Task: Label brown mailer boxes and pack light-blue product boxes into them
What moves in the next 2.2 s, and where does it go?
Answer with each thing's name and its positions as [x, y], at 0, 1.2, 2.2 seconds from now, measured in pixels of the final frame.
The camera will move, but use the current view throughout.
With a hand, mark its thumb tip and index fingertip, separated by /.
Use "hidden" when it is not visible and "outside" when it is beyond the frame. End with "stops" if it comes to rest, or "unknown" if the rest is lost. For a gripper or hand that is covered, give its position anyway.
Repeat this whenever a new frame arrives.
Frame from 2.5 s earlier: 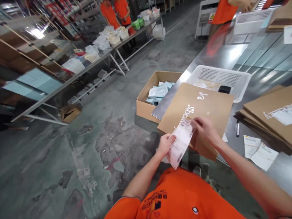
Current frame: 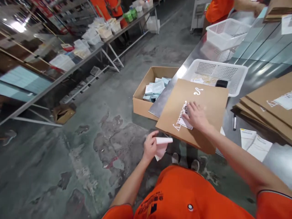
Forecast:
flat brown mailer box: [194, 113] [225, 123] outside
strip of shipping labels: [162, 147] [187, 141] hidden
white shipping label: [186, 119] [210, 125] [274, 116]
left hand: [159, 139]/[160, 144] [188, 130]/[183, 133] unknown
right hand: [184, 115]/[187, 105] [233, 137]/[227, 126] outside

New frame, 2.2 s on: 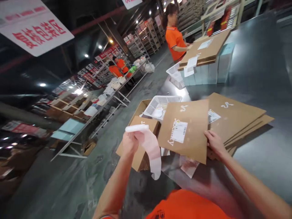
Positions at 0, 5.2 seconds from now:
flat brown mailer box: [185, 129] [209, 113]
white shipping label: [179, 131] [203, 117]

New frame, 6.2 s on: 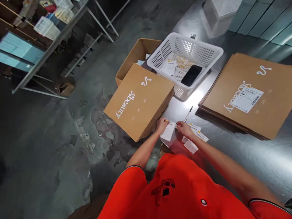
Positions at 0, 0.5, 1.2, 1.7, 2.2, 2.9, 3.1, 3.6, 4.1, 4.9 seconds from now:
white label slip: [168, 131] [171, 132] [191, 133] [210, 127] [217, 121] [217, 118] stops
strip of shipping labels: [194, 142] [194, 142] [194, 142] [194, 142] [194, 142] [193, 145] [194, 147] [170, 137] [176, 143] [170, 144]
left hand: [169, 122]/[168, 123] [173, 124]/[172, 126] [197, 128]/[190, 133] [212, 114]/[210, 122] [216, 115]/[217, 113] [193, 138]/[192, 139] [194, 141]/[191, 142] [168, 134]/[167, 132] [172, 140]/[172, 139] [158, 139]/[160, 135]
right hand: [176, 126]/[174, 125] [182, 129]/[181, 130] [193, 129]/[192, 132] [211, 121]/[213, 128] [232, 116]/[239, 121] [197, 146]/[195, 146] [197, 148]/[194, 148] [207, 169]/[204, 171] [207, 109]/[214, 91] [174, 143]/[176, 150]

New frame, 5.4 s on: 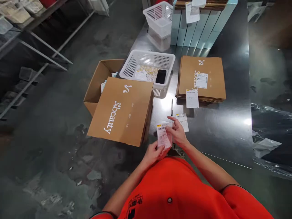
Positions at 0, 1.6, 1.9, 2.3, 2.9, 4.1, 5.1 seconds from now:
strip of shipping labels: [164, 135] [111, 120] [114, 119] [117, 119] [116, 116] stops
black and white pen: [172, 107] [131, 111] [134, 107] [128, 97] [127, 106] [123, 109] [122, 109]
right hand: [166, 126]/[167, 117] [118, 109]/[121, 106] [121, 104]/[123, 105] [117, 96]/[121, 93] [118, 108]/[120, 108] [119, 111]/[120, 112] [120, 110]/[121, 111]

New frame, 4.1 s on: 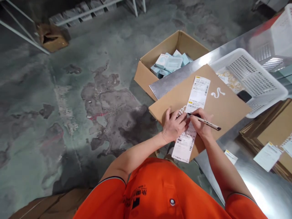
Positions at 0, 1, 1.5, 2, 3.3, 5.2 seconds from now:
strip of shipping labels: [192, 119] [192, 119] [192, 119] [192, 119] [192, 136] [152, 156]
black and white pen: [204, 121] [206, 123] [207, 122] [219, 119] [218, 141] [218, 141]
left hand: [187, 124]/[188, 120] [186, 124]/[188, 120] [186, 125]/[187, 122] [186, 124]/[189, 119] [191, 142]/[190, 131] [154, 165]/[173, 155]
right hand: [192, 116]/[192, 117] [195, 116]/[194, 118] [194, 116]/[194, 117] [207, 109]/[208, 110] [192, 133]/[189, 133] [194, 155]/[186, 152]

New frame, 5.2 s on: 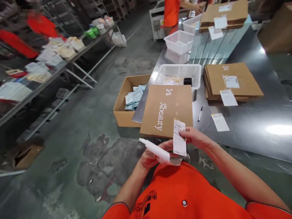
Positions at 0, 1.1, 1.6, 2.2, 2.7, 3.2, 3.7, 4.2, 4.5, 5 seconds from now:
flat brown mailer box: [167, 110] [167, 110] [190, 106] [215, 80] [215, 80] [215, 80] [215, 80] [215, 80] [215, 80] hidden
flat brown mailer box: hidden hidden [170, 107] [170, 107] [170, 107] [170, 107] [170, 107] [170, 107] [171, 111] [242, 66]
strip of shipping labels: [157, 152] [148, 136] [162, 135] [180, 135] [177, 138] [162, 143] [163, 149] [147, 141] [159, 136] [175, 140]
white shipping label: [180, 137] [164, 113] [188, 108] [226, 81] [226, 81] [226, 81] [226, 81] [226, 81] [226, 81] hidden
white shipping label: hidden hidden hidden hidden hidden [159, 132] [162, 137] [165, 112] [170, 115] [233, 72]
left hand: [159, 152]/[171, 142] [140, 125]/[141, 127] [159, 128]/[159, 129] [178, 129]/[174, 132] [175, 129]/[163, 119] [159, 137]/[144, 127] [157, 132]/[156, 140] [145, 139]/[145, 140] [154, 142]/[155, 143] [174, 140]/[174, 142]
right hand: [179, 130]/[179, 134] [169, 129]/[166, 122] [217, 115]/[219, 109] [226, 87]/[220, 86] [175, 126]/[178, 130] [162, 137]/[161, 133] [161, 122]/[164, 125] [158, 121]/[157, 112] [186, 120]/[190, 112] [262, 78]/[271, 73]

